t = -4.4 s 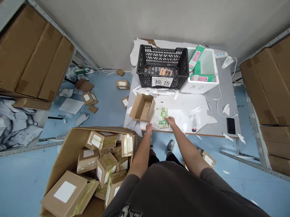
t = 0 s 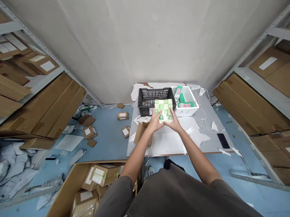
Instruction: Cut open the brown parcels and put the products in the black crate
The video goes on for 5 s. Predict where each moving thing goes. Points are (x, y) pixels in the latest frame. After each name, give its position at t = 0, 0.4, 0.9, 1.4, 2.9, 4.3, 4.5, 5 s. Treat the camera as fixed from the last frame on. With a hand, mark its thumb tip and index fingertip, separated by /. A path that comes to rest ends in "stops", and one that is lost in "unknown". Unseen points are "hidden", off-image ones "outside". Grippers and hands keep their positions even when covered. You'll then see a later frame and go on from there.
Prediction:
green and white checkered product pack: (164, 110) (160, 94) (158, 101) stops
open small cardboard box: (142, 133) (142, 133) (142, 133) (142, 133) (146, 139) (163, 126) (193, 132) outside
white packing paper: hidden hidden hidden hidden (144, 125) (161, 132) (191, 138) outside
left hand: (165, 124)/(163, 109) (162, 102)/(162, 91) (160, 104)/(158, 97) (165, 137)/(165, 129) (138, 141)/(138, 137) (156, 144)/(158, 142) (186, 148)/(187, 147) (280, 215)/outside
right hand: (164, 121)/(170, 107) (165, 102)/(164, 91) (167, 101)/(169, 91) (177, 136)/(180, 126) (153, 127)/(151, 127) (168, 145)/(166, 144) (197, 154)/(196, 152) outside

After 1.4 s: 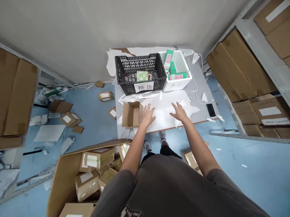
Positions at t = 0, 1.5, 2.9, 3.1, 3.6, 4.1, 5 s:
open small cardboard box: (132, 115) (134, 122) (153, 105) (184, 107) (251, 158) hidden hidden
white packing paper: hidden (127, 109) (151, 114) (186, 116) (265, 162) hidden hidden
left hand: (156, 117)/(155, 109) (124, 128)/(125, 122) (147, 126)/(148, 123) (178, 126)/(179, 124) (245, 160)/(254, 157) (223, 133)/(228, 123) outside
right hand: (169, 113)/(171, 103) (140, 109)/(138, 110) (159, 125)/(157, 124) (189, 129)/(188, 127) (249, 170)/(257, 167) (240, 136)/(247, 128) outside

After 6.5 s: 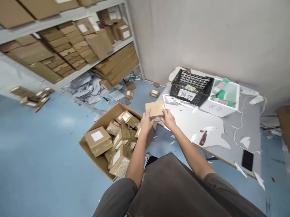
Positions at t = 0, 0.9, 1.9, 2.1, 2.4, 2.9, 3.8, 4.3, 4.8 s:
small taped brown parcel with white label: (155, 109) (179, 112) (182, 112) (181, 115) (180, 115) (182, 115) (181, 114) (180, 115) (181, 117)
left hand: (153, 119)/(149, 109) (173, 118)/(175, 112) (177, 122)/(175, 113) (175, 124)/(174, 115) (174, 124)/(178, 118) (176, 124)/(174, 116) (175, 124)/(173, 119) (175, 125)/(178, 118) (173, 126)/(172, 118)
right hand: (160, 117)/(161, 110) (180, 119)/(183, 115) (182, 121)/(183, 115) (178, 123)/(182, 118) (177, 124)/(180, 120) (178, 124)/(177, 119) (178, 123)/(177, 118) (180, 126)/(181, 121) (174, 125)/(173, 119)

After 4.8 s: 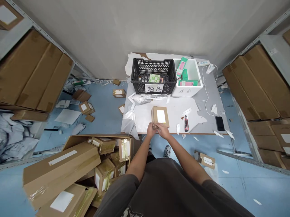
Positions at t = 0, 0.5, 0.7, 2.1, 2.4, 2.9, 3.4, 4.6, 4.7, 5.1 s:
small taped brown parcel with white label: (160, 116) (158, 117) (159, 117) (160, 114) (162, 109) (160, 112) (157, 110) (157, 105) (157, 106) (156, 115)
left hand: (157, 129)/(153, 120) (156, 129)/(156, 121) (156, 129)/(156, 121) (157, 116)/(153, 107) (160, 119)/(160, 111) (158, 113)/(157, 107) (155, 112)/(153, 106) (155, 114)/(154, 105) (155, 113)/(154, 105) (154, 109)/(151, 104)
right hand: (158, 130)/(154, 124) (163, 129)/(162, 124) (163, 129)/(162, 124) (166, 118)/(166, 117) (167, 113)/(168, 109) (165, 113)/(165, 107) (162, 110)/(162, 105) (160, 113)/(159, 106) (161, 113)/(160, 106) (162, 108)/(161, 104)

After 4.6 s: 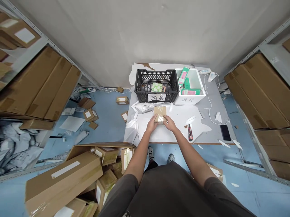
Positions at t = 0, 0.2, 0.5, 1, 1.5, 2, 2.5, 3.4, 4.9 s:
small taped brown parcel with white label: (160, 114) (160, 115) (160, 124) (160, 121) (160, 125) (160, 120) (160, 122) (158, 126) (159, 122)
red and black utility knife: (190, 133) (190, 133) (190, 133) (190, 133) (190, 133) (190, 133) (190, 133) (190, 133) (188, 122)
left hand: (158, 123)/(157, 113) (158, 122)/(157, 114) (157, 118)/(154, 113) (160, 133)/(158, 123) (157, 121)/(155, 115) (158, 129)/(157, 121) (158, 131)/(156, 121) (157, 139)/(154, 128) (163, 133)/(158, 126)
right hand: (163, 122)/(162, 115) (164, 122)/(163, 115) (165, 117)/(164, 112) (165, 132)/(163, 124) (166, 121)/(165, 116) (163, 128)/(162, 121) (163, 129)/(164, 120) (165, 139)/(165, 130) (187, 126)/(189, 123)

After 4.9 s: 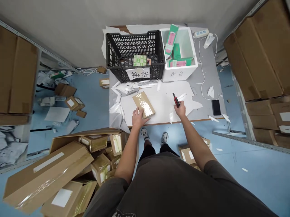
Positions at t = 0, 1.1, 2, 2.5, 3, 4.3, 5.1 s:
small taped brown parcel with white label: (144, 105) (145, 105) (145, 107) (145, 109) (145, 109) hidden (146, 112)
red and black utility knife: (176, 101) (143, 103) (164, 114) (161, 113) (160, 113) (167, 114) (162, 115)
left hand: (148, 116)/(143, 109) (144, 108)/(138, 97) (148, 115)/(151, 109) stops
right hand: (175, 106)/(178, 102) (147, 110)/(146, 103) (164, 116)/(164, 113) (163, 114)/(161, 113) (163, 114)/(161, 113) (168, 115)/(167, 115) (162, 116)/(165, 116)

